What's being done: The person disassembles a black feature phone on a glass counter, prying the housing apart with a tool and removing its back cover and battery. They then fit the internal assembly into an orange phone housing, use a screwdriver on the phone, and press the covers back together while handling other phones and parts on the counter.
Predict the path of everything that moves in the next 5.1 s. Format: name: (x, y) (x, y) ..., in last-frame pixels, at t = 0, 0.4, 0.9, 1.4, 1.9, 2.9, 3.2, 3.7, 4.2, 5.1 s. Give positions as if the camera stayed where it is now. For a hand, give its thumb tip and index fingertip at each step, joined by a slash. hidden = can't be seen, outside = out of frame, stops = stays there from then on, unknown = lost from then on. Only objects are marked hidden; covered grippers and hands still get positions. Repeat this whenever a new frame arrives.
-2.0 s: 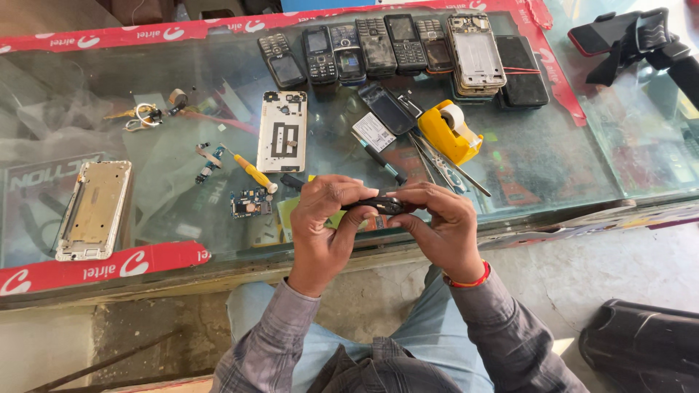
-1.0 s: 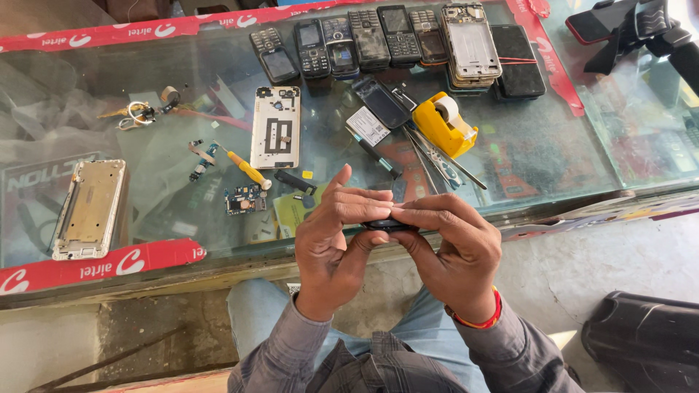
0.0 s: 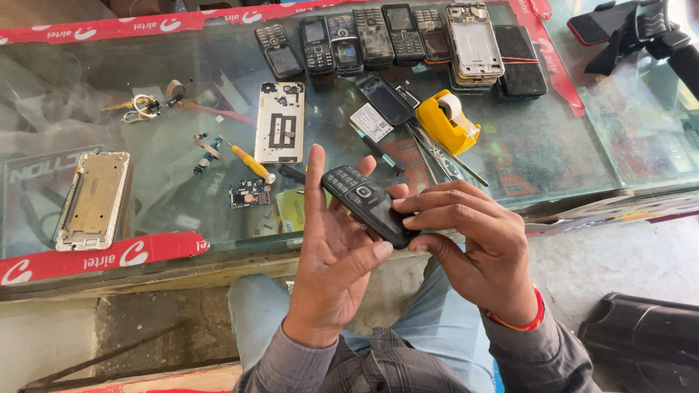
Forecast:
black feature phone: (369, 205) (352, 182) (348, 177) (349, 173) (345, 180) (344, 181) (345, 182) (347, 188) (343, 191) (345, 194)
thin metal pry tool: (457, 160) (457, 160) (457, 160) (457, 160) (457, 160) (448, 155) (469, 165) (446, 217) (429, 221) (432, 225)
left hand: (384, 251)/(316, 147) (365, 210)/(315, 140) (360, 198)/(318, 141) (363, 192)/(316, 143) (353, 196)/(316, 149) (346, 195)/(312, 152) (345, 195)/(315, 155) (347, 200)/(316, 161) (348, 206)/(312, 160) (351, 211)/(310, 162)
right hand: (402, 243)/(409, 220) (390, 202)/(372, 186) (387, 192)/(370, 177) (396, 188)/(373, 172) (389, 197)/(366, 178) (431, 176)/(437, 178) (469, 164)/(474, 161) (485, 227)/(489, 221) (480, 229)/(468, 219) (480, 238)/(466, 221)

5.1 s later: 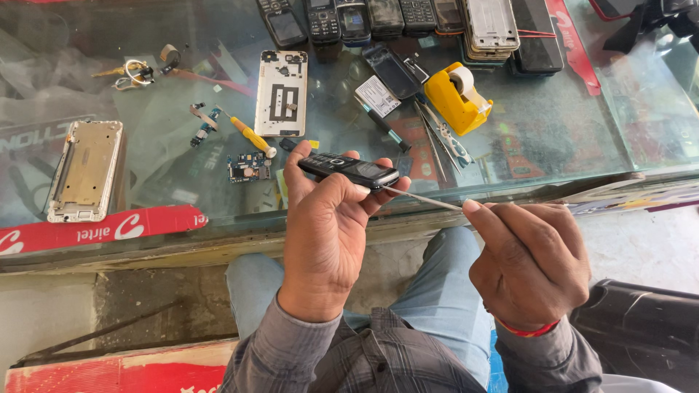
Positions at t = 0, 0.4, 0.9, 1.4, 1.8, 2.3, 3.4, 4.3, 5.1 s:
black feature phone: (348, 170) (348, 170) (346, 168) (350, 169) (349, 166) (342, 155) (364, 170) (337, 159) (369, 169)
thin metal pry tool: (439, 203) (439, 204) (438, 207) (437, 208) (436, 206) (442, 197) (467, 235) (464, 142) (475, 143)
left hand: (355, 187)/(313, 136) (356, 188)/(311, 135) (355, 187)/(307, 131) (359, 193)/(312, 131) (360, 191)/(310, 128) (358, 178)/(299, 116) (392, 180)/(340, 143) (340, 163)/(313, 125) (340, 179)/(343, 158)
right hand: (487, 218)/(475, 200) (484, 227)/(472, 198) (474, 231)/(445, 200) (470, 236)/(438, 200) (465, 222)/(435, 191) (480, 205)/(454, 192) (415, 189)/(413, 173) (483, 151)/(474, 138) (397, 166)/(393, 153)

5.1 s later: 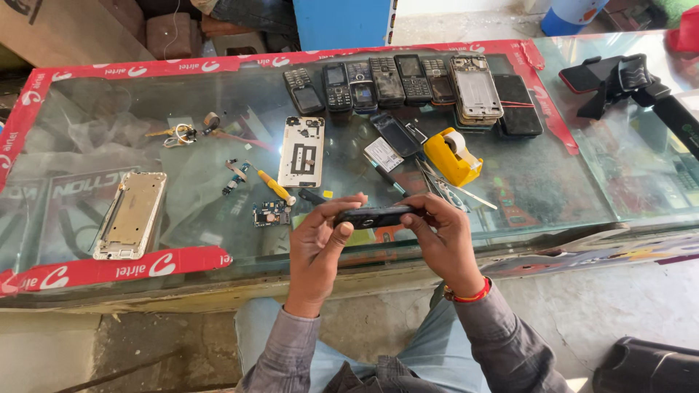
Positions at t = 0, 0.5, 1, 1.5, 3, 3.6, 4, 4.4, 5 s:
black feature phone: (377, 216) (391, 218) (388, 213) (342, 190) (346, 191) stops
phone battery with white label: (382, 154) (382, 154) (382, 154) (382, 155) (421, 200) (409, 204) (399, 205) (356, 200) (349, 203)
left hand: (351, 225)/(354, 206) (365, 224)/(365, 209) (374, 232)/(369, 200) (333, 186)/(356, 174) (311, 180)/(356, 168) stops
right hand: (402, 214)/(398, 202) (423, 210)/(417, 201) (420, 199)/(411, 188) (399, 169)/(371, 139) (419, 209)/(420, 196) (421, 199)/(421, 188) (405, 207)/(411, 184) (363, 200)/(369, 177) (355, 204)/(360, 181)

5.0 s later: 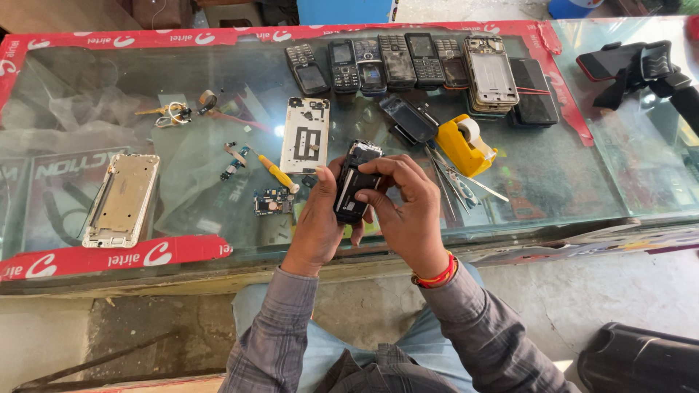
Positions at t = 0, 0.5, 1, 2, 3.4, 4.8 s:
black feature phone: (356, 181) (353, 181) (346, 178) (352, 175) (390, 187) (372, 177)
black phone back cover: (407, 118) (407, 118) (399, 112) (354, 172) (391, 186) hidden
left hand: (317, 170)/(363, 156) (316, 170)/(354, 153) (344, 168)/(354, 156) (343, 175)/(358, 153) (371, 201)/(376, 174) (371, 202)/(365, 153)
right hand: (360, 193)/(366, 169) (355, 208)/(352, 170) (403, 131)/(417, 121) (361, 191)/(368, 177) (411, 181)/(411, 171) (373, 180)/(381, 153)

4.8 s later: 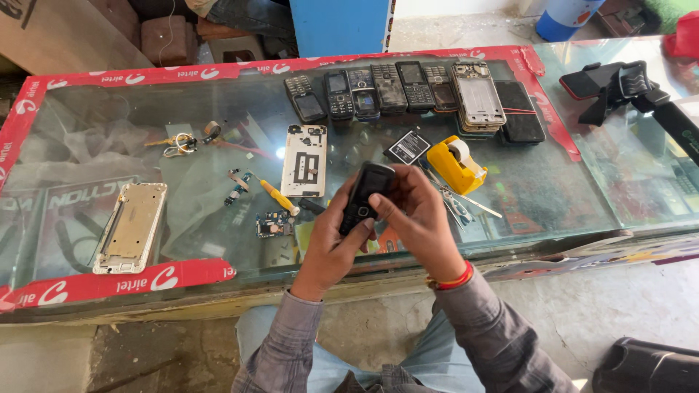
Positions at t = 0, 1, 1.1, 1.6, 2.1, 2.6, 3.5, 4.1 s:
black feature phone: (367, 199) (310, 79) (305, 80) (289, 91) (301, 92) (313, 92) stops
orange feature phone: (440, 87) (440, 87) (440, 87) (440, 87) (440, 87) (440, 84) (384, 204) (356, 197)
black phone back cover: hidden hidden hidden hidden hidden hidden (386, 204) (357, 194)
left hand: (369, 221)/(362, 175) (358, 207)/(341, 170) (356, 207)/(340, 171) (355, 208)/(339, 173) (354, 207)/(336, 171) (355, 208)/(337, 171) (360, 212)/(382, 191) (366, 210)/(331, 155)
right hand: (370, 201)/(377, 174) (314, 96)/(325, 86) (312, 97)/(323, 88) (288, 119)/(278, 93) (282, 115)/(292, 93) (433, 121)/(432, 78) (394, 171)/(379, 164) (388, 234)/(382, 215)

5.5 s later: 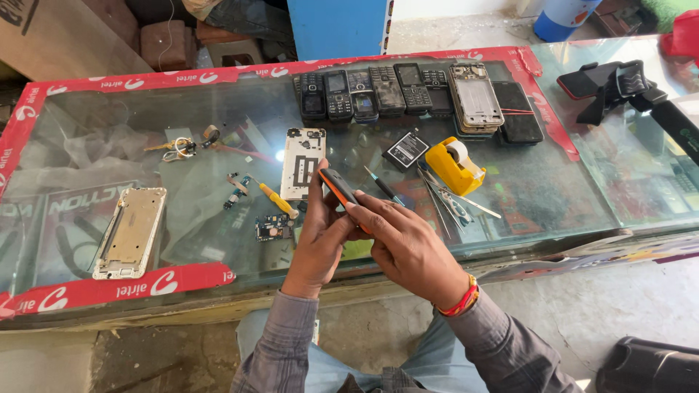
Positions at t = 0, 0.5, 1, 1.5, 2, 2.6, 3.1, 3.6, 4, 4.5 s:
orange feature phone: (344, 195) (347, 195) (345, 196) (355, 205) (347, 196) (340, 192) (338, 193) stops
black phone back cover: (346, 190) (350, 191) (349, 192) (367, 181) (400, 147) (384, 155) stops
black and teal screwdriver: (384, 188) (384, 188) (384, 188) (384, 188) (384, 188) (384, 188) (402, 191) (463, 212) (447, 201) (452, 201)
left hand: (349, 217)/(322, 164) (352, 216)/(330, 160) (349, 217)/(328, 161) (365, 219)/(341, 159) (342, 210)/(344, 163) (339, 220)/(341, 161) (343, 225)/(339, 160) (350, 225)/(342, 159) stops
right hand: (379, 240)/(353, 201) (378, 241)/(353, 200) (376, 237)/(349, 202) (399, 215)/(380, 188) (429, 160)/(428, 133) (430, 213)/(430, 204) (412, 205)/(421, 199) (509, 195)/(489, 193) (480, 191)/(476, 178) (485, 194)/(480, 187)

